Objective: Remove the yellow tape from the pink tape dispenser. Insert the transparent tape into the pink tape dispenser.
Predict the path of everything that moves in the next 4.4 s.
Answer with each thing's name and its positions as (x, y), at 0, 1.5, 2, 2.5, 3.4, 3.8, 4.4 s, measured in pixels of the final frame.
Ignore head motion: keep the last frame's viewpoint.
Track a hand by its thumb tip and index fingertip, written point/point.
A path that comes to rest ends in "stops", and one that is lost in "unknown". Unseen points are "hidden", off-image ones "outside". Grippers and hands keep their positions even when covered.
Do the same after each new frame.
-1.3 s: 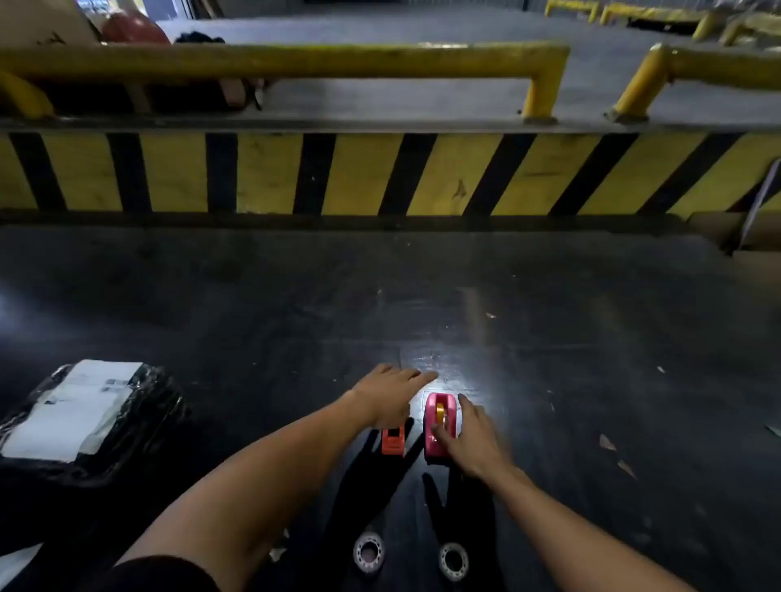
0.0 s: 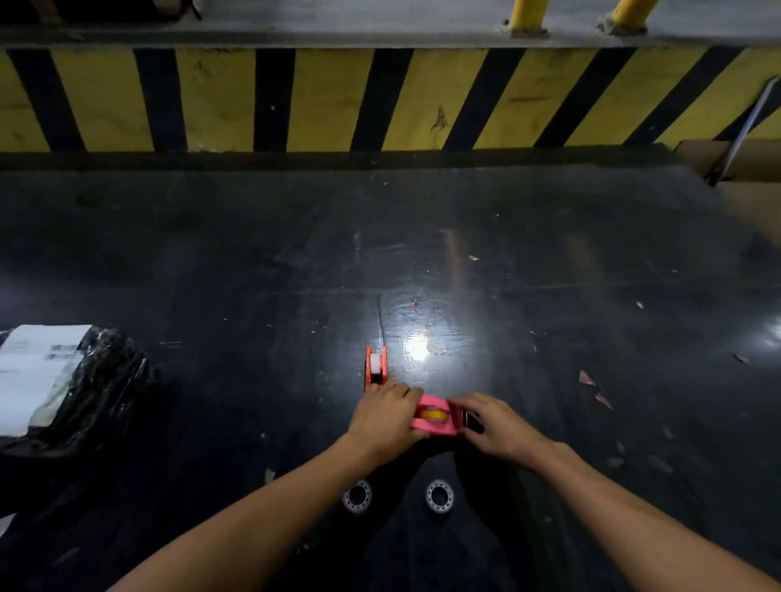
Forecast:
pink tape dispenser: (437, 416) (413, 508) stops
yellow tape roll: (433, 415) (432, 422) (447, 435) (487, 471) hidden hidden hidden
transparent tape roll: (439, 496) (439, 496) (439, 496) (439, 496) (421, 439) (411, 437) (414, 442)
clear plastic tape spindle: hidden (431, 423) (437, 435) (409, 433) (399, 438) (402, 437) (413, 445)
left hand: (430, 426)/(419, 388) (431, 439)/(426, 410) (440, 443)/(436, 429) (408, 438)/(411, 417) (397, 444)/(397, 428) (402, 440)/(403, 424) (405, 446)/(403, 434)
right hand: (462, 430)/(449, 401) (437, 429)/(437, 424) (451, 433)/(445, 433) (483, 488)/(486, 482) (423, 446)/(415, 425) (415, 442)/(407, 418) (413, 444)/(409, 435)

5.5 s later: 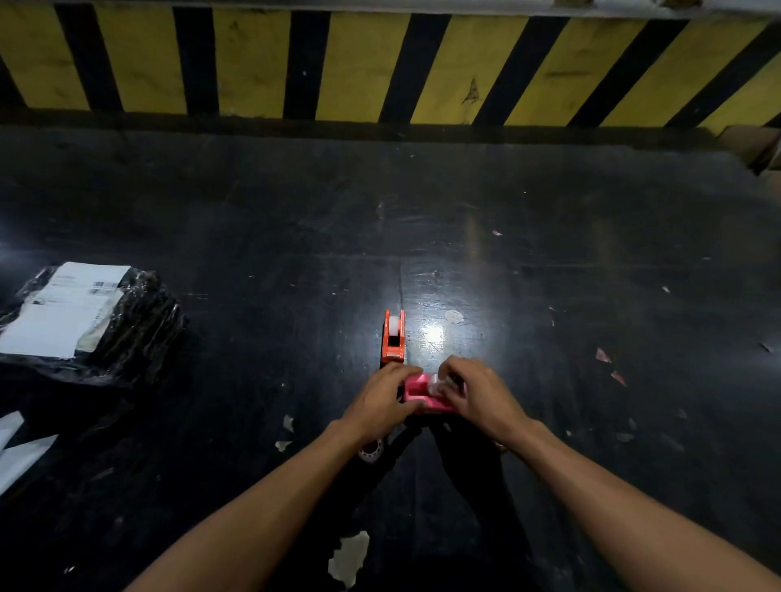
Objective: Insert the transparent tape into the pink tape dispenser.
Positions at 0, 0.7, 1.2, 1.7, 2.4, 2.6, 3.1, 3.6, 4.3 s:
pink tape dispenser: (426, 394) (421, 391) (433, 396) (438, 397) (438, 395) (437, 396) (438, 397) (434, 396) (458, 329)
transparent tape roll: (438, 386) (427, 386) (427, 389) (432, 388) (432, 389) (432, 389) (432, 389) (431, 388) (464, 324)
left hand: (427, 400)/(420, 368) (426, 400)/(423, 368) (429, 392)/(430, 377) (430, 397)/(428, 378) (430, 396)/(427, 378) (431, 397)/(428, 379) (431, 396)/(425, 377) (379, 384)/(390, 365) (369, 382)/(357, 354)
right hand: (439, 389)/(445, 383) (435, 397)/(430, 392) (436, 383)/(443, 388) (482, 391)/(485, 396) (470, 393)/(470, 393) (474, 396)/(465, 389) (474, 427)/(465, 383) (448, 407)/(450, 363) (440, 336)/(475, 324)

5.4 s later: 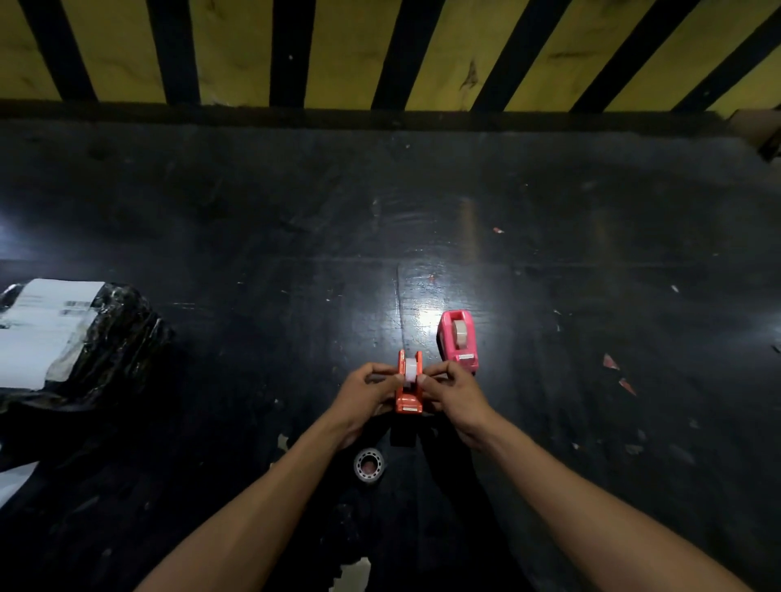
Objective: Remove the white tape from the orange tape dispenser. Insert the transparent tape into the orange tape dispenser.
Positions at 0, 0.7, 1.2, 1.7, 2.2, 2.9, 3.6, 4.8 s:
orange tape dispenser: (410, 385) (431, 400) (425, 400) (441, 399) (438, 408) (417, 425) (416, 432) (430, 414)
orange dispenser side cover: (402, 377) (366, 390) (365, 406) (365, 406) (365, 406) (365, 406) (365, 406) (397, 410)
white tape roll: (411, 370) (426, 383) (418, 387) (400, 405) stops
transparent tape roll: (369, 465) (369, 465) (369, 465) (369, 465) (370, 470) (388, 406) (401, 416) (433, 395)
left hand: (405, 378)/(399, 374) (375, 386)/(364, 380) (419, 381)/(412, 377) (409, 407)/(411, 389) (374, 478)/(390, 456) (392, 395)/(395, 398) (408, 390)/(404, 406) (401, 392)/(397, 363)
right hand: (418, 380)/(422, 376) (434, 393)/(434, 377) (427, 396)/(425, 378) (444, 394)/(445, 380) (442, 403)/(443, 385) (419, 422)/(422, 399) (414, 430)/(411, 391) (435, 412)/(436, 377)

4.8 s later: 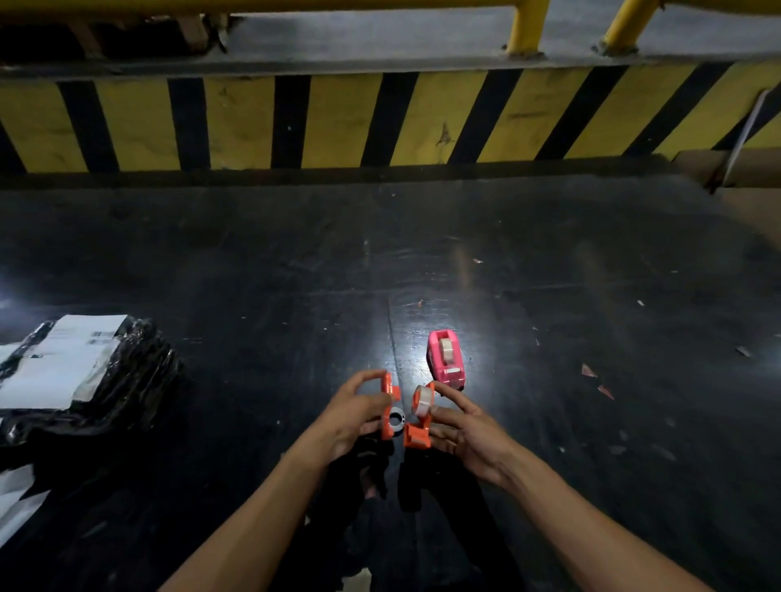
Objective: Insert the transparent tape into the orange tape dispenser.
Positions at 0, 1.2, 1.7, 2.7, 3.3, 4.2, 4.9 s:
orange tape dispenser: (421, 420) (416, 424) (414, 424) (417, 428) (415, 458) (408, 459) (419, 457)
orange dispenser side cover: (387, 405) (393, 419) (396, 422) hidden hidden hidden hidden
transparent tape roll: (422, 402) (416, 405) (416, 405) (413, 412) (406, 453) stops
left hand: (393, 401)/(389, 376) (401, 410)/(400, 382) (400, 407)/(403, 385) (409, 417)/(398, 402) (402, 466)/(405, 436) (401, 469)/(403, 444) (401, 471)/(401, 442)
right hand: (424, 414)/(424, 384) (420, 415)/(416, 389) (420, 417)/(418, 389) (417, 416)/(410, 412) (440, 469)/(422, 435) (418, 458)/(403, 449) (468, 460)/(448, 445)

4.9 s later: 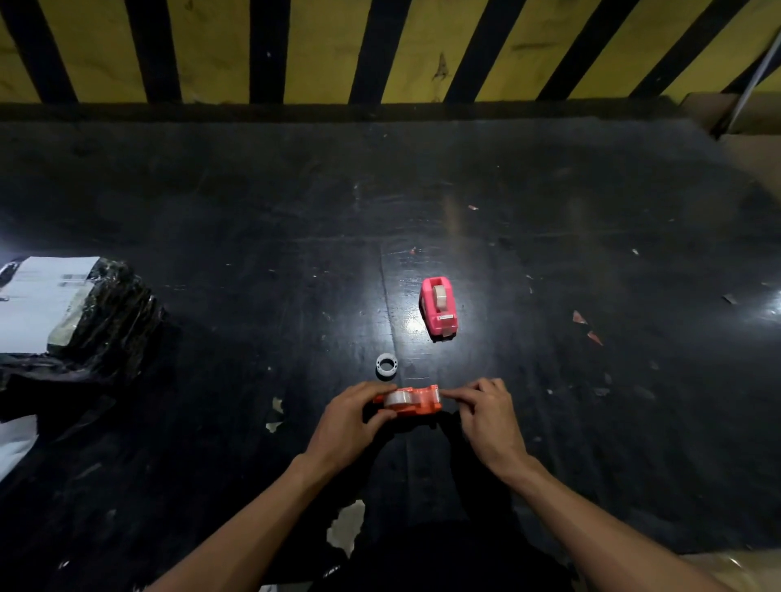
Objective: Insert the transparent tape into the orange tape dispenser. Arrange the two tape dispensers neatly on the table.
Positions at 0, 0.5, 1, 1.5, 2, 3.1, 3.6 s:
orange tape dispenser: (411, 400) (409, 399) (407, 401) (405, 353) (391, 313) stops
yellow tape roll: (487, 397) (487, 397) (487, 397) (487, 397) (487, 397) (434, 386) hidden
white tape roll: (387, 365) (387, 365) (387, 365) (387, 365) (387, 365) (367, 359) (314, 321)
transparent tape roll: (399, 398) (400, 398) (398, 398) (409, 337) (390, 296) stops
left hand: (394, 413)/(394, 386) (394, 412)/(393, 387) (359, 391)/(359, 358) (356, 379)/(345, 349) (357, 380)/(345, 351) (374, 368)/(368, 347) (320, 327)/(313, 309)
right hand: (459, 402)/(441, 388) (445, 434)/(419, 393) (421, 403)/(412, 360) (391, 350)/(400, 324) (375, 306)/(396, 288) (433, 394)/(432, 380) (348, 317)/(345, 309)

